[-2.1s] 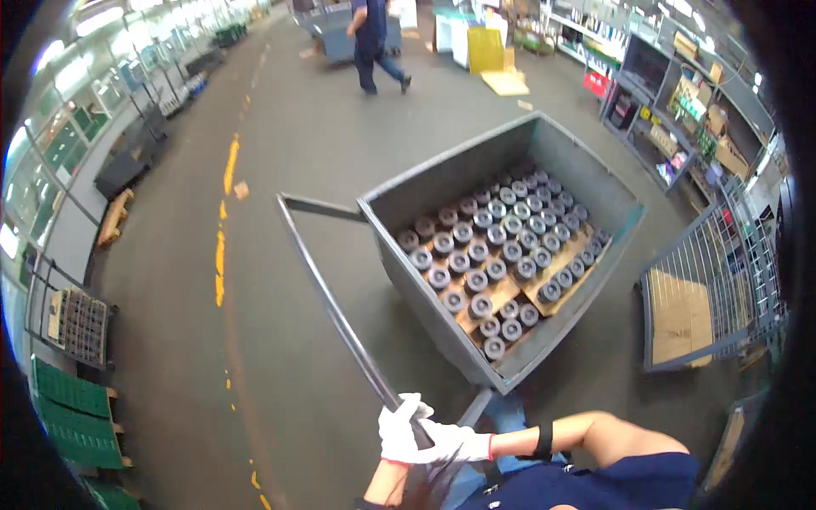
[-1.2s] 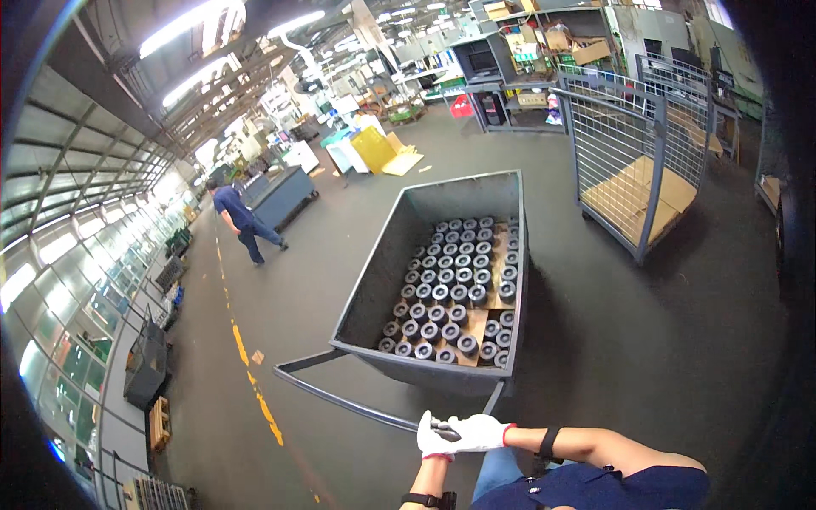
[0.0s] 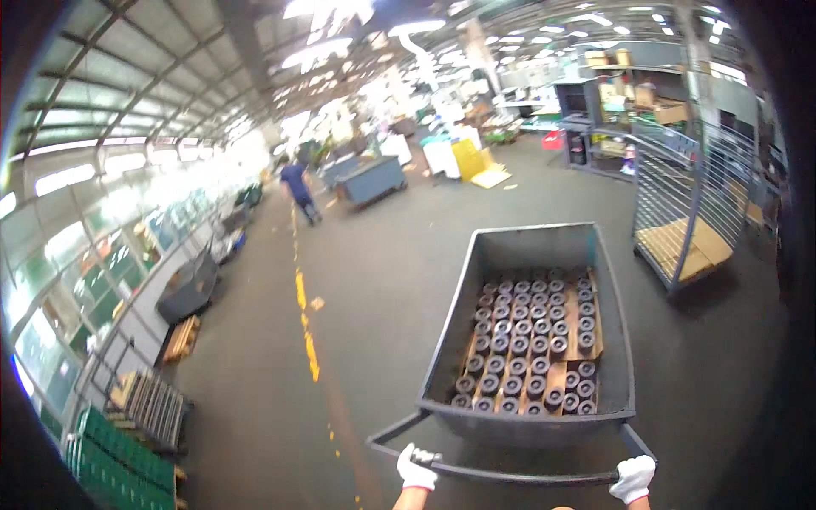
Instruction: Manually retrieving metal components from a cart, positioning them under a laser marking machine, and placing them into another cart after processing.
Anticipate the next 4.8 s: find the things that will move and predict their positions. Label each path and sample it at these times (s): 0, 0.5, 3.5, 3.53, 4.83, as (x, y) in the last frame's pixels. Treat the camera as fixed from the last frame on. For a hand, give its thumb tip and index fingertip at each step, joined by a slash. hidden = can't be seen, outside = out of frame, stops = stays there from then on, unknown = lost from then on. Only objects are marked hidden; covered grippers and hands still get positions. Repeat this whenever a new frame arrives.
gray cart of metal pistons: (533, 331) (575, 328) (573, 334) (574, 335) (549, 310)
left hand: (407, 444)/(411, 457) (440, 471)/(444, 476) (519, 494)/(532, 495) (519, 495)/(533, 496) (490, 454)/(504, 454)
right hand: (617, 478)/(623, 476) (636, 464)/(641, 459) (708, 367)/(710, 362) (708, 367)/(710, 362) (678, 345)/(679, 342)

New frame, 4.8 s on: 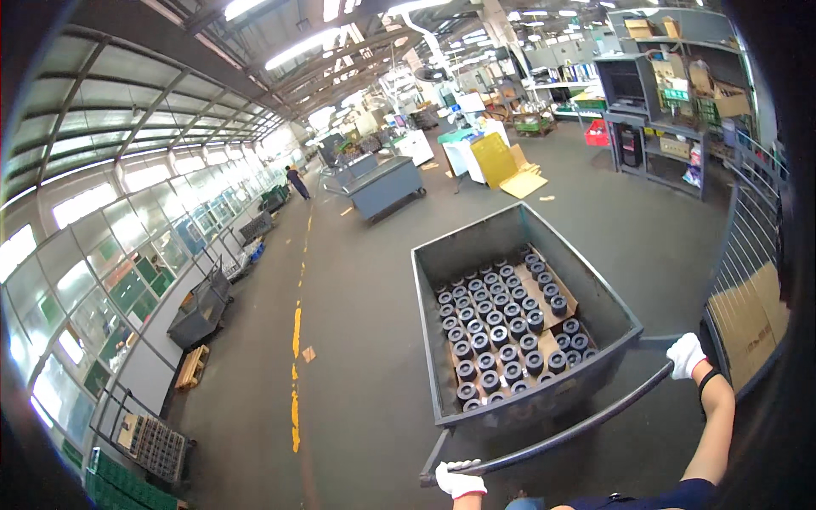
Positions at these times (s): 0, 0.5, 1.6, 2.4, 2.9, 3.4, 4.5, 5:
gray cart of metal pistons: (513, 319) (499, 294) (468, 244) (465, 226) (452, 220) (449, 216) (445, 208) (447, 208)
left hand: (436, 465)/(450, 468) (423, 411)/(432, 415) (383, 305)/(387, 308) (378, 263)/(379, 267) (368, 248)/(367, 251) (362, 238)/(362, 241) (369, 214)/(367, 217) (377, 210)/(375, 213)
right hand: (675, 367)/(677, 363) (637, 337)/(639, 333) (546, 288)/(551, 286) (502, 278)/(507, 276) (450, 278)/(457, 277) (415, 286)/(421, 286) (385, 272)/(388, 271) (383, 265)/(388, 264)

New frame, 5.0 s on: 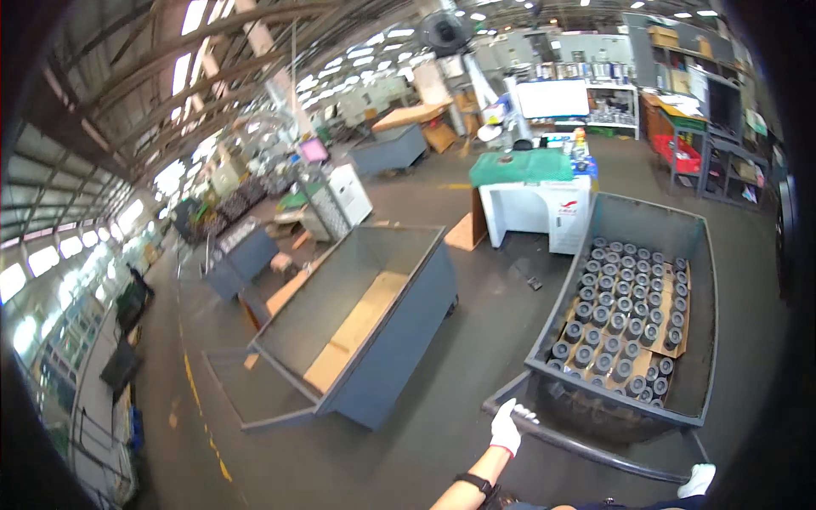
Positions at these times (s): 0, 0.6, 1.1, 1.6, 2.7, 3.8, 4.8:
empty cardboard-lined gray cart: (360, 319) (360, 319) (360, 319) (356, 316) (373, 317) (402, 280) (407, 266)
left hand: (513, 398)/(515, 410) (311, 470)/(320, 469) (247, 431)/(252, 434) (229, 401)/(227, 390) (244, 390)/(244, 384) (284, 342)/(283, 336) (289, 311)/(291, 304)
right hand: (687, 486)/(694, 478) (582, 496)/(587, 491) (313, 433)/(314, 425) (270, 434)/(281, 427) (281, 437)/(283, 436) (328, 370)/(333, 368) (328, 342)/(332, 340)

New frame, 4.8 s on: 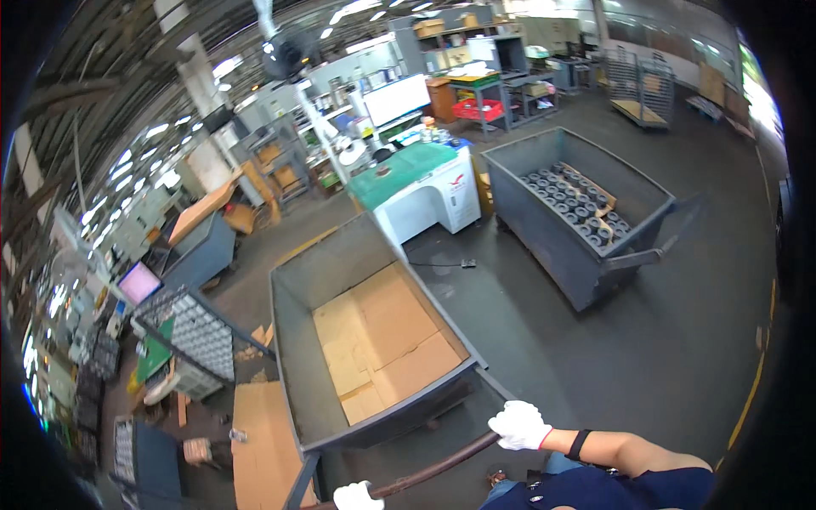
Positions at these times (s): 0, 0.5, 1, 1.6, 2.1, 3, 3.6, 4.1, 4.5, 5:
empty cardboard-lined gray cart: (370, 338) (352, 342) stops
gray metal piston: hidden (592, 243) (592, 243) (592, 243) (592, 243) (592, 243) (592, 243) (592, 243) (592, 243) (590, 263)
left hand: (379, 491)/(370, 482) (483, 448)/(469, 426) (446, 448)/(434, 445) (514, 260)/(513, 256) (480, 298)/(469, 302) (606, 409)/(604, 425) (503, 288)/(494, 293) (553, 204)/(553, 204) (533, 216)/(535, 218) (542, 224)/(546, 221)
right hand: (501, 437)/(504, 429) (567, 382)/(554, 366) (610, 338)/(603, 334) (578, 251)/(576, 250) (571, 239)/(570, 241) (556, 274)/(552, 276) (565, 252)/(565, 252) (579, 273)/(583, 279) (581, 254)/(584, 261) (581, 269)/(598, 284)

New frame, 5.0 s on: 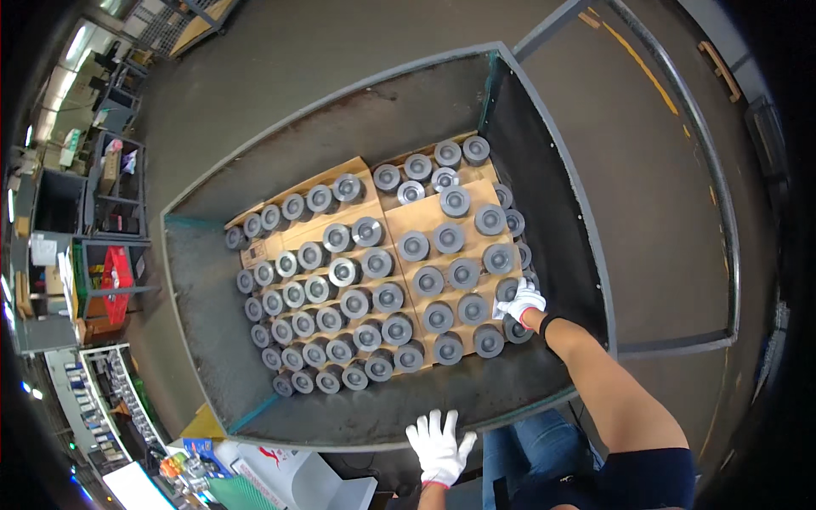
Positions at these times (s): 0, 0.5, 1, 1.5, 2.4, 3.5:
gray metal piston: (509, 291) (515, 290) (438, 444) (411, 445) (416, 449) outside
white paper form: (500, 309) (500, 309) (500, 309) (525, 298) (509, 306) outside
left hand: (476, 433)/(458, 413) (478, 439)/(455, 414) (393, 437)/(425, 405) (386, 439)/(403, 411) (395, 433)/(410, 414) outside
right hand: (505, 306)/(530, 276) (503, 303)/(533, 279) (452, 461)/(425, 421) (497, 311)/(506, 299) (525, 295)/(528, 295) outside

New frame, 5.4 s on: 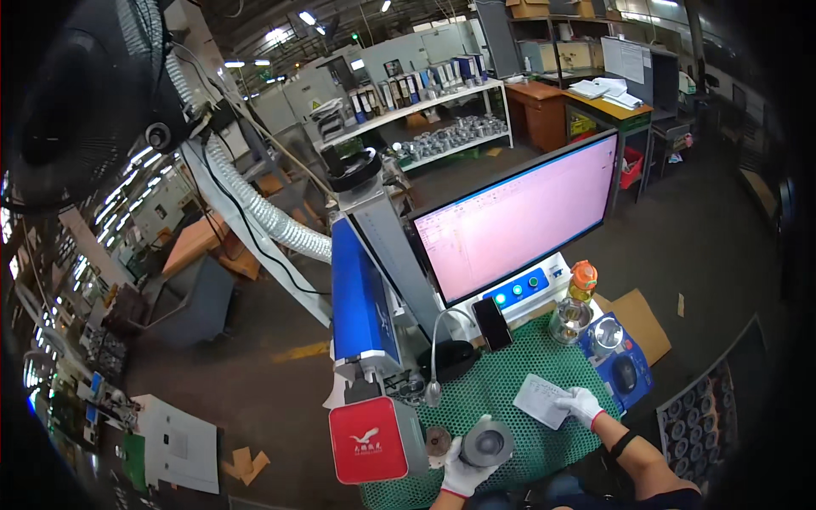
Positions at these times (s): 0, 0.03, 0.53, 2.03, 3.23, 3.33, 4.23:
gray metal piston: (487, 444) (488, 440) (518, 433) (492, 369) (492, 369) (492, 369) hidden
white paper form: (543, 400) (544, 398) (550, 388) (546, 391) (551, 422) (556, 418) (552, 374)
left hand: (457, 440)/(486, 423) (459, 437)/(489, 419) (486, 436)/(507, 418) (487, 440)/(505, 442) (537, 436)/(534, 432) (540, 433)/(539, 430) (550, 412)/(542, 399)
right hand: (557, 402)/(559, 399) (558, 402)/(562, 398) (574, 387)/(582, 362) (555, 399)/(568, 365) (575, 411)/(564, 403) (587, 402)/(575, 394) (609, 387)/(621, 358)

